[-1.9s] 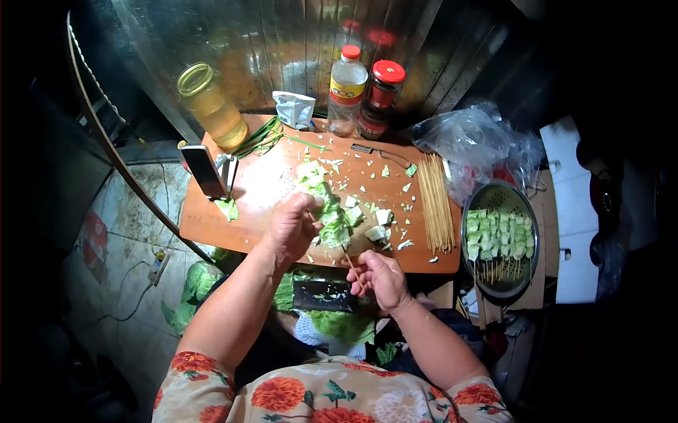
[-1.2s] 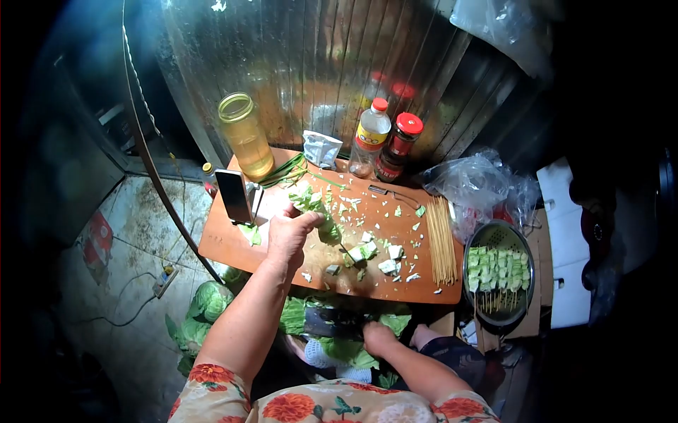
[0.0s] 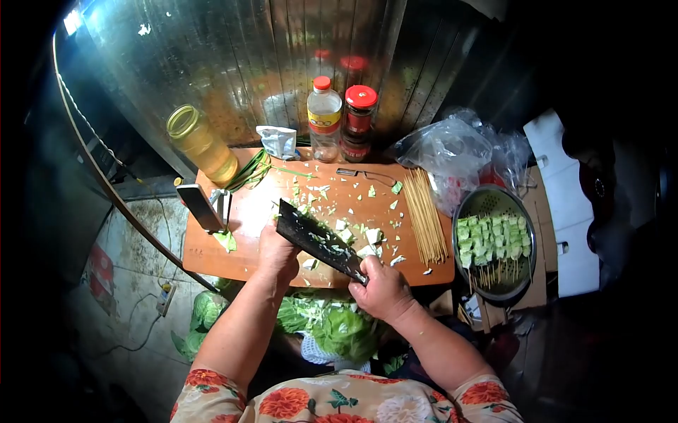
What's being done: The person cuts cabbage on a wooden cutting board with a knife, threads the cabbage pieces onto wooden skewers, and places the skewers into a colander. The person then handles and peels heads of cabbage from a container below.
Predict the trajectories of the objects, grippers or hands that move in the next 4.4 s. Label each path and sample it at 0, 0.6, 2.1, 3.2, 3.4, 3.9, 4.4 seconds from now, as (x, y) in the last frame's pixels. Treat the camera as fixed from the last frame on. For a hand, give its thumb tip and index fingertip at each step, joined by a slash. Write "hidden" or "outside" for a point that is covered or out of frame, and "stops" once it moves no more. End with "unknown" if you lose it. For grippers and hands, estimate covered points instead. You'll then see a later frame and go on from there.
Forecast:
black cleaver with wooden handle: (320, 242) (319, 237) (317, 239) (327, 247) (328, 240) (309, 254) (313, 252)
full cabbage skewer: (307, 218) (292, 217) (290, 222) (284, 229) (289, 228) (305, 226) (305, 231)
left hand: (302, 219)/(295, 212) (290, 218)/(285, 203) (287, 217)/(284, 203) (273, 223)/(273, 214) (278, 228)/(273, 216) (295, 221)/(302, 218) (289, 221)/(292, 220)
right hand: (352, 281)/(364, 268) (349, 280)/(361, 277) (346, 283)/(359, 276) (352, 287)/(364, 281) (353, 283)/(364, 279) (346, 295)/(357, 282) (350, 292)/(360, 281)

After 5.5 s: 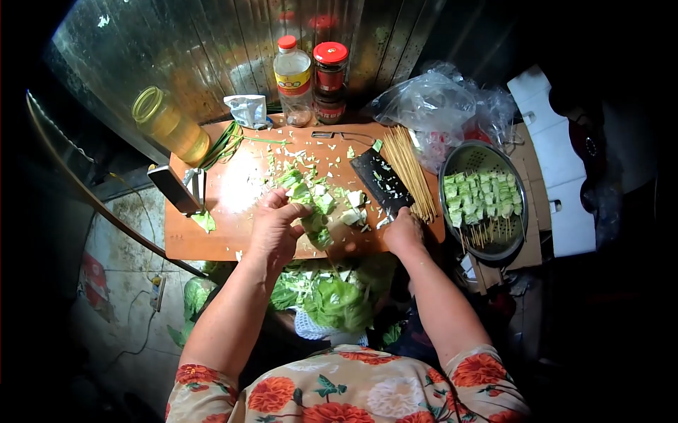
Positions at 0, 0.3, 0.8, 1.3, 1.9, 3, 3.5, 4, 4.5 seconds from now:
full cabbage skewer: (308, 209) (319, 209) (339, 198) (500, 192) (508, 193) stops
wooden skewer: hidden hidden hidden hidden hidden hidden (342, 179) (314, 218) (305, 219)
leafy cabbage piece: hidden hidden hidden hidden hidden (313, 210) (314, 212) (278, 177) (261, 173)
left hand: (305, 206)/(296, 189) (320, 207)/(308, 191) (324, 198)/(306, 184) (336, 212)/(332, 199) (344, 214)/(342, 202) (301, 209)/(296, 203) (318, 220)/(305, 212) (275, 182)/(269, 175) (260, 178)/(255, 169)
right hand: (388, 225)/(403, 214) (350, 250)/(350, 247) (365, 251)/(363, 247) (497, 224)/(496, 227) (503, 221)/(504, 221) (411, 201)/(413, 203) (373, 223)/(377, 223) (345, 253)/(352, 252) (340, 255)/(348, 254)

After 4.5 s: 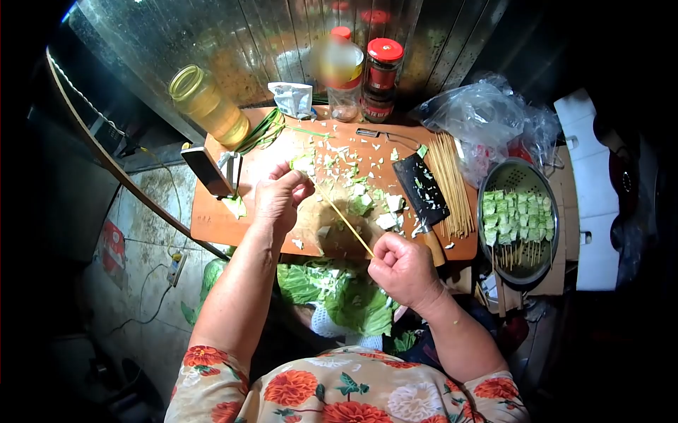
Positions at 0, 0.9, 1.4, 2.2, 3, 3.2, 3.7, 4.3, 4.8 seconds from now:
wooden skewer: (344, 221) (367, 194) (403, 182) (383, 205) (379, 204) (379, 197) (407, 184) (397, 203) (371, 203)
leafy cabbage piece: (303, 167) (383, 212) (414, 200) (397, 219) (392, 220) (395, 216) (420, 205) (410, 218) (388, 221)
green cabbage piece: hidden hidden (361, 202) (338, 165) (366, 184) (381, 206) (414, 194) (403, 210) (381, 214)
pale cabbage chunk: (387, 221) (387, 221) (387, 221) hidden hidden hidden (383, 220) (367, 167) (337, 155)
left hand: (301, 171)/(296, 162) (374, 226)/(374, 203) (357, 199)/(350, 203) (337, 168)/(335, 166) (363, 189)/(365, 181) (376, 197)/(383, 196) (385, 220)/(377, 216) (358, 169)/(357, 167) (331, 158)/(325, 150)
right hand: (376, 263)/(384, 263) (389, 237)/(388, 236) (419, 223)/(417, 224) (405, 240)/(407, 239) (401, 242)/(400, 244) (405, 239)/(404, 240) (425, 227)/(425, 228) (417, 241)/(418, 240) (400, 246)/(401, 245)

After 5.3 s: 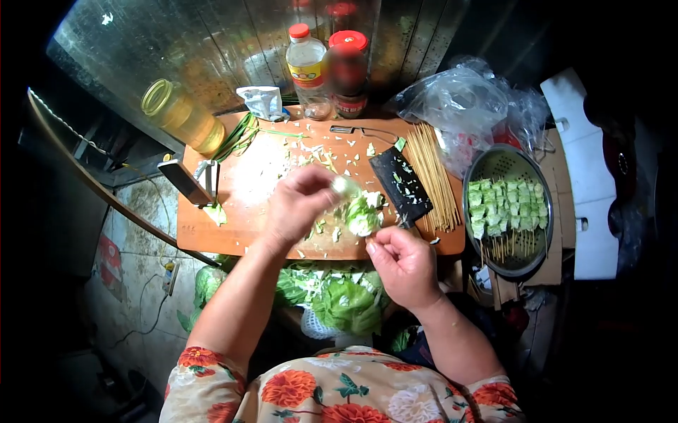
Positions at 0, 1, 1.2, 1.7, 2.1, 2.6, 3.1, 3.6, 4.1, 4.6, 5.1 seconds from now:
wooden skewer: (349, 198) (395, 176) (393, 177) (338, 199) (328, 199) (333, 198) (338, 200) (351, 194) (349, 189) (385, 170) (391, 171)
leafy cabbage piece: (362, 222) (408, 203) (406, 206) (356, 222) (346, 221) (351, 221) (354, 222) (362, 216) (363, 213) (396, 200) (403, 201)
green cabbage piece: (357, 211) (405, 190) (404, 193) (349, 211) (337, 211) (343, 210) (346, 212) (358, 206) (357, 202) (393, 186) (401, 187)
pale cabbage chunk: (343, 187) (399, 178) (396, 180) (341, 198) (328, 202) (334, 199) (337, 201) (352, 194) (350, 189) (387, 172) (394, 173)
white cabbage chunk: (373, 199) (373, 196) (373, 196) (305, 150) (295, 152) (298, 149) (308, 153) (344, 181) (342, 176) (381, 158) (386, 157)
left hand: (334, 189)/(334, 177) (373, 199)/(371, 190) (372, 194)/(368, 189) (298, 152)/(296, 142) (293, 157)/(289, 143) (296, 156)/(292, 142) (306, 159)/(302, 145) (331, 186)/(338, 173) (317, 176)/(324, 156) (317, 191)/(312, 168) (373, 268)/(391, 259)
right hand: (372, 247)/(376, 247) (415, 227)/(415, 227) (414, 230)/(415, 231) (370, 248)/(373, 247) (358, 249)/(362, 247) (363, 250)/(365, 248) (364, 249)/(365, 249) (371, 240)/(373, 243) (373, 239)/(375, 240) (404, 226)/(403, 226) (411, 227)/(410, 228)

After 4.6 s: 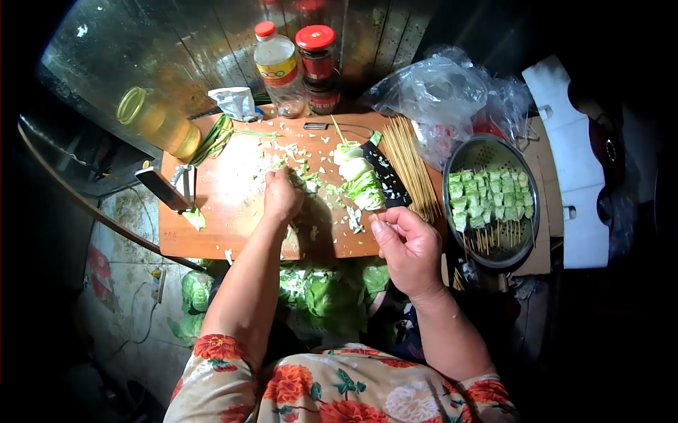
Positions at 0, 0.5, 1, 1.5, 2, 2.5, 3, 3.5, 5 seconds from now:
wooden skewer: (355, 166) (363, 167) (331, 179) (335, 210) (327, 234) (319, 240) stops
leafy cabbage piece: (368, 197) (375, 197) (349, 200) (349, 214) (344, 235) (318, 239) stops
green cabbage piece: (362, 183) (371, 184) (340, 190) hidden hidden hidden hidden hidden hidden
pale cabbage chunk: (356, 169) (363, 169) (333, 178) hidden hidden hidden hidden hidden hidden
white cabbage chunk: (349, 154) (353, 153) (330, 163) (337, 192) (339, 202) (329, 207) stops
loose green cabbage leaves: (334, 299) (334, 299) (334, 299) (334, 299) (334, 299) (323, 298) (332, 290) (344, 283) (343, 281)
left hand: (292, 190)/(286, 167) (352, 266)/(370, 256) (296, 231)/(292, 216) (291, 286)/(297, 264) (206, 369)/(204, 365) (195, 349)/(176, 335) (187, 344)/(186, 340) (188, 344)/(188, 342) (190, 351)/(189, 347)
right hand: (376, 224)/(376, 224) (383, 225)/(383, 226) (358, 230)/(360, 230) (356, 236)/(359, 236) (356, 276)/(357, 267) (329, 333)/(320, 310) (343, 284)/(345, 273) (332, 320)/(321, 303) (333, 301)/(334, 292)

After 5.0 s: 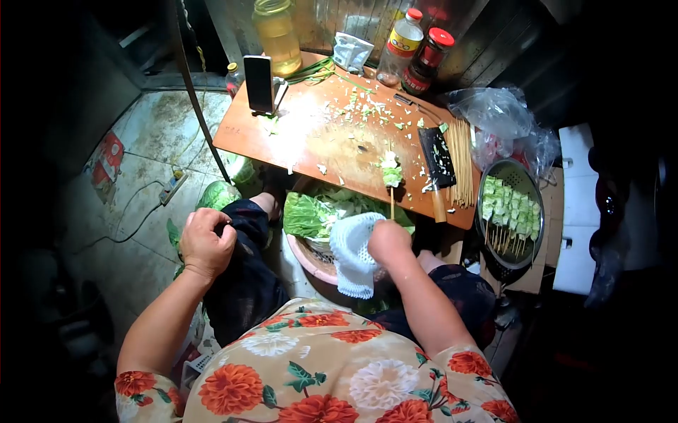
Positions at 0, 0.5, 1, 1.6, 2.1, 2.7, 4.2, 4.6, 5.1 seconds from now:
white foam net: (356, 252) (354, 260) (345, 254) (345, 254) (349, 251) (348, 258) (352, 269) (353, 275) (353, 275)
head of cabbage: hidden hidden hidden (322, 220) (322, 220) (322, 220) (322, 220) (338, 211) (340, 215)
left hand: (226, 227)/(225, 224) (221, 226)/(221, 223) (222, 223)/(222, 220) (219, 223)/(219, 220) (220, 224)/(219, 220) (221, 224)/(220, 222) (320, 226)/(319, 226) (327, 211)/(308, 217) (328, 232)/(313, 224)
right hand: (377, 235)/(378, 229) (355, 268)/(352, 263) (317, 236)/(316, 222) (328, 230)/(326, 222) (324, 243)/(322, 243) (331, 255)/(332, 254) (336, 242)/(337, 238) (349, 239)/(356, 231) (346, 246)/(353, 230)

